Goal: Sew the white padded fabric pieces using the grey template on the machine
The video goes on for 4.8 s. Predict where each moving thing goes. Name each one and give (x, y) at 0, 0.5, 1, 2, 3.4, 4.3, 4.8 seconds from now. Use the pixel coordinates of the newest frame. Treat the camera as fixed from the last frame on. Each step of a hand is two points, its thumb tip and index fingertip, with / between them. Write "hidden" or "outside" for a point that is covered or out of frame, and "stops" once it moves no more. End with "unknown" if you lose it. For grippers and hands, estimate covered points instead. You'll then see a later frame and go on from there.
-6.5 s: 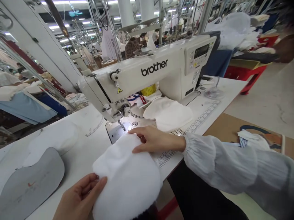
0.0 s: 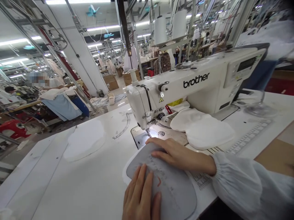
white padded fabric piece: (158, 183) (158, 167) (159, 168) (162, 174) (163, 175) (162, 174) (157, 167)
grey template: (160, 182) (158, 167) (159, 168) (163, 174) (164, 175) (162, 174) (157, 167)
right hand: (152, 152)/(146, 144) (167, 157)/(161, 148) (171, 160)/(169, 154) (198, 163)/(190, 163) (212, 209)/(202, 201) (210, 209)/(198, 197) (209, 205)/(195, 197)

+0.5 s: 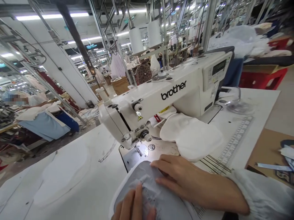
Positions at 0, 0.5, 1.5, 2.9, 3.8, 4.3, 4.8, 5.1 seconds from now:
white padded fabric piece: (149, 199) (151, 197) (154, 209) (155, 211) (154, 210) (149, 199) (132, 176) (128, 173)
grey template: (149, 199) (151, 197) (155, 210) (156, 211) (155, 210) (149, 199) (131, 176) (128, 173)
right hand: (158, 181)/(151, 170) (164, 184)/(161, 175) (192, 187)/(184, 187) outside outside outside unknown

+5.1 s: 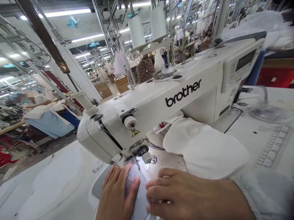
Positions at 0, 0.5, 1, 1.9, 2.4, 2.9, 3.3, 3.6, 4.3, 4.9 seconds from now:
white padded fabric piece: (123, 193) (124, 192) (121, 192) (118, 188) (113, 189) (112, 198) (112, 201) (115, 203) (121, 203) (123, 204)
grey template: (122, 193) (122, 191) (120, 191) (116, 186) (111, 186) (109, 195) (111, 200) (114, 203) (119, 203) (121, 203)
left hand: (133, 180)/(131, 166) (134, 174)/(131, 169) (134, 177)/(138, 169) (134, 184)/(140, 176) (132, 180)/(139, 171) (132, 179)/(136, 170) (130, 185)/(137, 169) (132, 184)/(136, 170) (133, 184)/(134, 167) (134, 178)/(131, 164)
right hand: outside/(152, 212) outside/(147, 204) outside/(148, 203) (153, 211)/(145, 190) (149, 199)/(147, 182) (149, 198)/(148, 179) (150, 199)/(151, 184) (150, 198)/(153, 183) (151, 193)/(153, 184) (156, 183)/(154, 185)

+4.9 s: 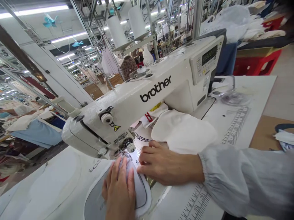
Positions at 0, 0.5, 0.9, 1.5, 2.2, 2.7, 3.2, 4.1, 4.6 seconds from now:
white padded fabric piece: (118, 193) (118, 190) (116, 192) (115, 193) (114, 193) (112, 192) (110, 192) (106, 193) (106, 195)
grey template: (117, 193) (117, 190) (115, 191) (114, 192) (111, 192) (110, 191) (108, 191) (104, 192) (104, 194)
left hand: (128, 171)/(125, 159) (128, 175)/(127, 162) (126, 171)/(125, 159) (127, 182)/(132, 169) (127, 179)/(132, 166) (126, 175)/(131, 165) (124, 171)/(129, 163) (121, 172)/(131, 168) (120, 174)/(130, 166)
right hand: (145, 170)/(144, 172) (147, 171)/(147, 174) (146, 168)/(142, 171) (151, 183)/(147, 186) (146, 175)/(144, 179) (144, 172)/(143, 175) (145, 168)/(140, 172) (142, 167)/(137, 170) (141, 168)/(137, 170)

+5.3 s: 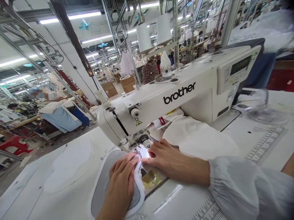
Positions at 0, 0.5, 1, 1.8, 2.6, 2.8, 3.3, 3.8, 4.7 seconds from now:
white padded fabric piece: (117, 185) (117, 185) (117, 184) (131, 187) (135, 190) (136, 189) (135, 188) (135, 185) (132, 180)
grey template: (115, 184) (116, 184) (116, 183) (130, 187) (134, 190) (135, 189) (135, 188) (135, 185) (131, 180)
left hand: (131, 167)/(139, 159) (130, 167)/(138, 158) (130, 167)/(139, 158) (135, 170)/(139, 159) (135, 168)/(137, 157) (137, 168)/(137, 157) (138, 165)/(137, 156) (139, 167)/(139, 160) (135, 162)/(137, 155)
right hand: (152, 163)/(145, 164) (151, 162)/(145, 164) (151, 162)/(146, 164) (151, 164)/(154, 168) (160, 174)/(163, 177) (160, 170)/(163, 175) (163, 161)/(158, 169) (160, 163)/(158, 169) (156, 161)/(154, 164)

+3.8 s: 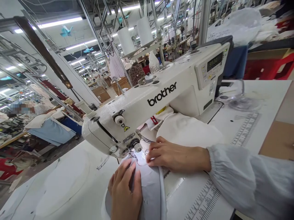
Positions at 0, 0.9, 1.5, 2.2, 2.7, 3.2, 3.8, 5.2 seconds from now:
white padded fabric piece: (134, 191) (130, 186) (127, 183) (127, 181) (126, 180) (124, 175) (123, 171) (120, 167)
grey template: (133, 191) (129, 186) (127, 182) (126, 181) (125, 180) (124, 174) (123, 170) (119, 166)
left hand: (136, 172)/(136, 164) (132, 166)/(133, 160) (132, 164)/(133, 158) (131, 168)/(131, 159) (130, 167)/(131, 159) (131, 165)/(131, 158) (130, 162)/(129, 165) (132, 166)/(135, 162)
right hand: (155, 165)/(154, 171) (152, 162)/(150, 166) (150, 164)/(151, 166) (152, 166)/(151, 167) (150, 165)/(150, 168) (149, 167)/(148, 170) (151, 167)/(147, 171) (146, 167)/(142, 170)

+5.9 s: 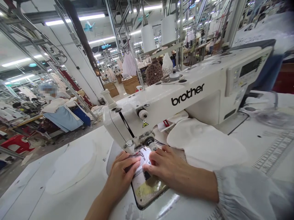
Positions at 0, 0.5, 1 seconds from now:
right hand: (153, 167)/(146, 169) (152, 166)/(147, 167) (155, 166)/(153, 170)

